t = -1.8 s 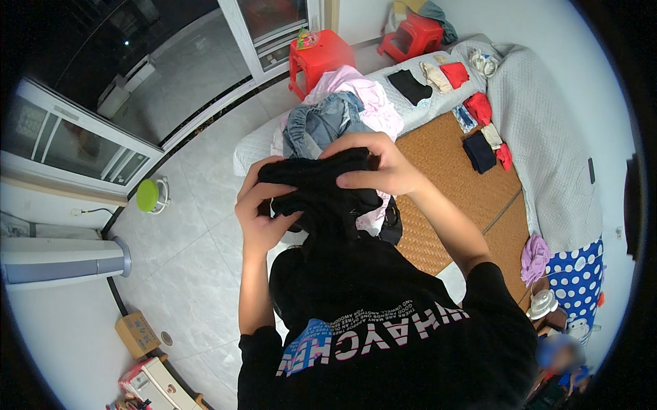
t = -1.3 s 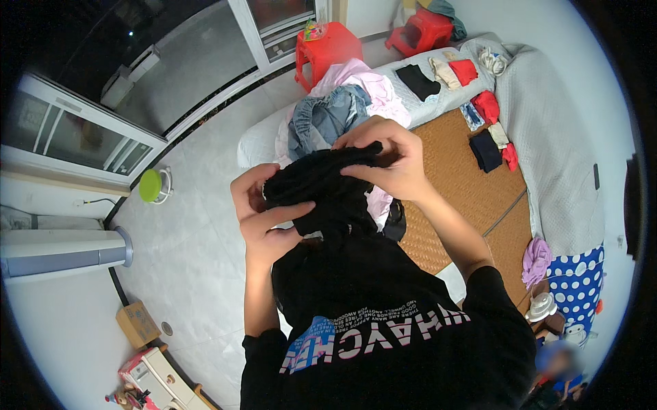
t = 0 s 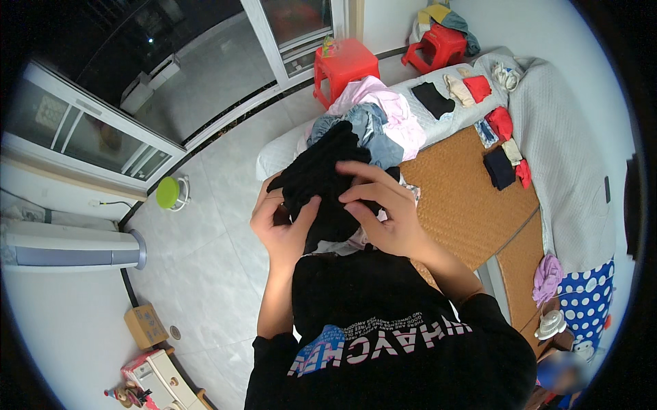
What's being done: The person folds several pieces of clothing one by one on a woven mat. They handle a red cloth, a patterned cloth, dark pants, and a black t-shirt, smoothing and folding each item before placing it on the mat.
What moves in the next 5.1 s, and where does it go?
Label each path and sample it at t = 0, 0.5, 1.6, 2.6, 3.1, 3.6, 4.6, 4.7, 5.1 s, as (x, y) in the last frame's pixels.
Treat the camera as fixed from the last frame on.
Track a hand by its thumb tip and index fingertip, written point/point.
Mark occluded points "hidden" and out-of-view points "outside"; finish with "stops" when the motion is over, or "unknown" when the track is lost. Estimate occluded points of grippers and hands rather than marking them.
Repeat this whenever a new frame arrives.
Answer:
black pants with white lettering: (320, 182) (319, 188) (336, 210) (336, 222) (335, 217) (372, 300) (365, 318) (368, 311) (356, 294)
left hand: (315, 197)/(302, 189) (309, 210)/(297, 199) (315, 236)/(308, 215) (319, 247)/(281, 220) (314, 235)/(287, 205) (357, 297)/(369, 279) (334, 299)/(350, 283) (357, 318)/(370, 295) (365, 337)/(362, 301)
right hand: (348, 206)/(346, 196) (342, 221)/(349, 204) (359, 220)/(368, 185) (365, 240)/(359, 180) (368, 222)/(362, 189) (414, 360)/(399, 353) (420, 374)/(401, 373) (418, 365)/(392, 355) (344, 266)/(338, 247)

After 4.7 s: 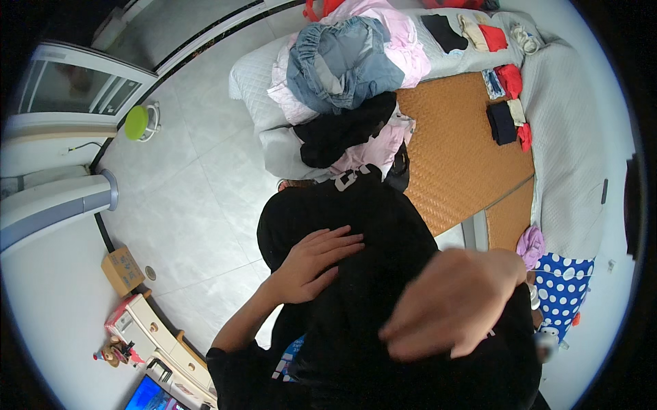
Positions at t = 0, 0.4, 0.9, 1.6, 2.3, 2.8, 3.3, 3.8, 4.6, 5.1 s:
black pants with white lettering: (361, 272) (335, 236) (347, 242) (411, 142) (467, 140) (471, 132) (488, 107) (501, 85) stops
left hand: (342, 272)/(360, 243) (349, 295)/(346, 246) (298, 273)/(300, 206) (383, 103)/(374, 98) (443, 114)/(435, 113) (457, 97)/(454, 95) (419, 105)/(427, 92) (421, 106)/(429, 93) (424, 104)/(433, 92) (453, 110)/(453, 120)
right hand: (433, 366)/(402, 355) (328, 200)/(321, 175) (333, 212)/(320, 208) (412, 162)/(401, 147) (464, 158)/(455, 154) (461, 143)/(451, 142) (483, 115)/(480, 119) (491, 86)/(491, 92) (437, 133)/(445, 133) (430, 135)/(439, 132)

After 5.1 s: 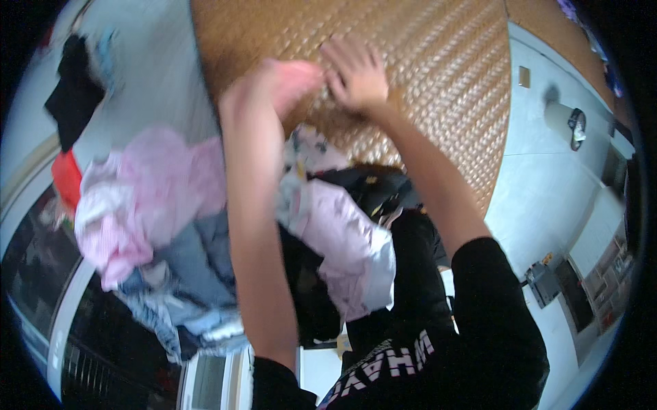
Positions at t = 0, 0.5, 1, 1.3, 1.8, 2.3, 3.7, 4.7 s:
black pants with cartoon print: (306, 287) (306, 287) (303, 307) (288, 396) outside outside outside outside
left hand: (271, 69)/(306, 64) outside (359, 377)/(350, 367) (345, 380)/(311, 371) outside outside outside outside
right hand: (330, 71)/(325, 45) (300, 213)/(296, 201) (310, 317)/(302, 314) outside/(246, 401) outside unknown

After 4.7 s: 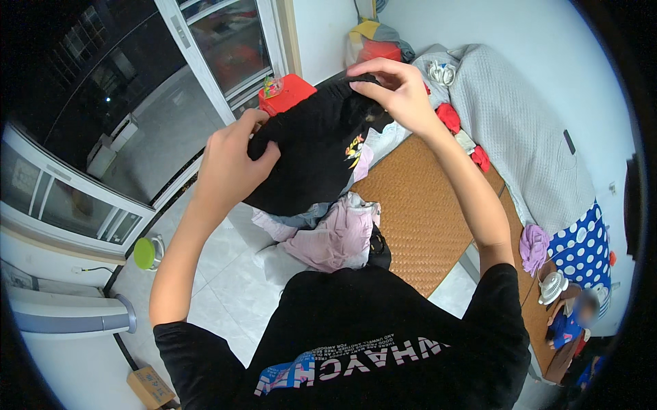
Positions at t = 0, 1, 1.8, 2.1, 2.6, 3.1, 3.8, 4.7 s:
black pants with cartoon print: (308, 143) (359, 179) (343, 177) (342, 188) (335, 198) (343, 211) (331, 199) (339, 204)
left hand: (266, 139)/(262, 122) (348, 136)/(344, 121) (327, 148)/(324, 135) (330, 168)/(335, 146) (315, 195)/(326, 162) (333, 200)/(328, 178) (281, 192)/(284, 172) (285, 215)/(290, 194)
right hand: (357, 89)/(350, 74) (366, 113)/(360, 115) (362, 146)/(364, 136) (364, 141)/(362, 141) (347, 180)/(361, 170) (361, 181)/(352, 165) (390, 184)/(377, 166) (394, 185)/(385, 170)

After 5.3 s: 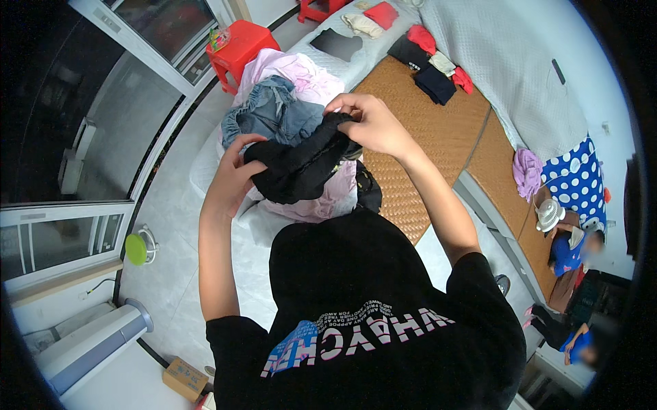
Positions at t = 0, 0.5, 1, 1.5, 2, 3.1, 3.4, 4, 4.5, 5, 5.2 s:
black pants with cartoon print: (303, 162) (293, 157) (299, 152) (308, 158) (290, 104) (297, 128) (319, 89) (305, 111) (328, 147) (306, 139) (306, 151)
left hand: (263, 163)/(264, 139) (198, 188)/(207, 164) (190, 191)/(198, 171) (260, 163)/(264, 142) (217, 86)/(221, 86) (233, 84)/(232, 71) (249, 98)/(242, 80) (210, 79)/(223, 81) (231, 145)/(221, 148) (207, 199)/(186, 197) (269, 197)/(248, 198)
right hand: (344, 130)/(331, 117) (410, 120)/(396, 98) (410, 113)/(401, 100) (334, 114)/(323, 99) (341, 47)/(335, 53) (367, 119)/(363, 101) (405, 40)/(407, 31) (397, 44)/(406, 49) (426, 85)/(444, 95) (418, 138)/(450, 123) (366, 180)/(405, 152)

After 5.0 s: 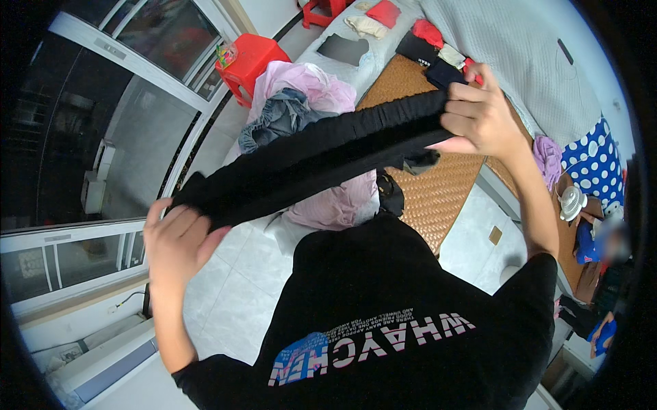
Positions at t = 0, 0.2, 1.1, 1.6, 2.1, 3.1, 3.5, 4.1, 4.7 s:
black pants with cartoon print: (313, 162) (315, 173) (329, 232) (316, 161) (341, 233) (339, 149) (330, 153) (347, 209) (349, 238)
left hand: (227, 225)/(206, 224) (284, 219)/(265, 222) (263, 266)/(262, 255) (198, 202)/(201, 182) (312, 295)/(322, 274) (268, 159)/(250, 157) (263, 137)/(250, 151) (298, 241)/(299, 214) (322, 284)/(319, 273)
right hand: (425, 148)/(456, 128) (376, 196)/(413, 164) (411, 220)/(397, 206) (436, 112)/(417, 99) (414, 257)/(388, 248) (400, 130)/(426, 123) (386, 107)/(397, 105) (394, 204)/(382, 189) (399, 255)/(391, 243)

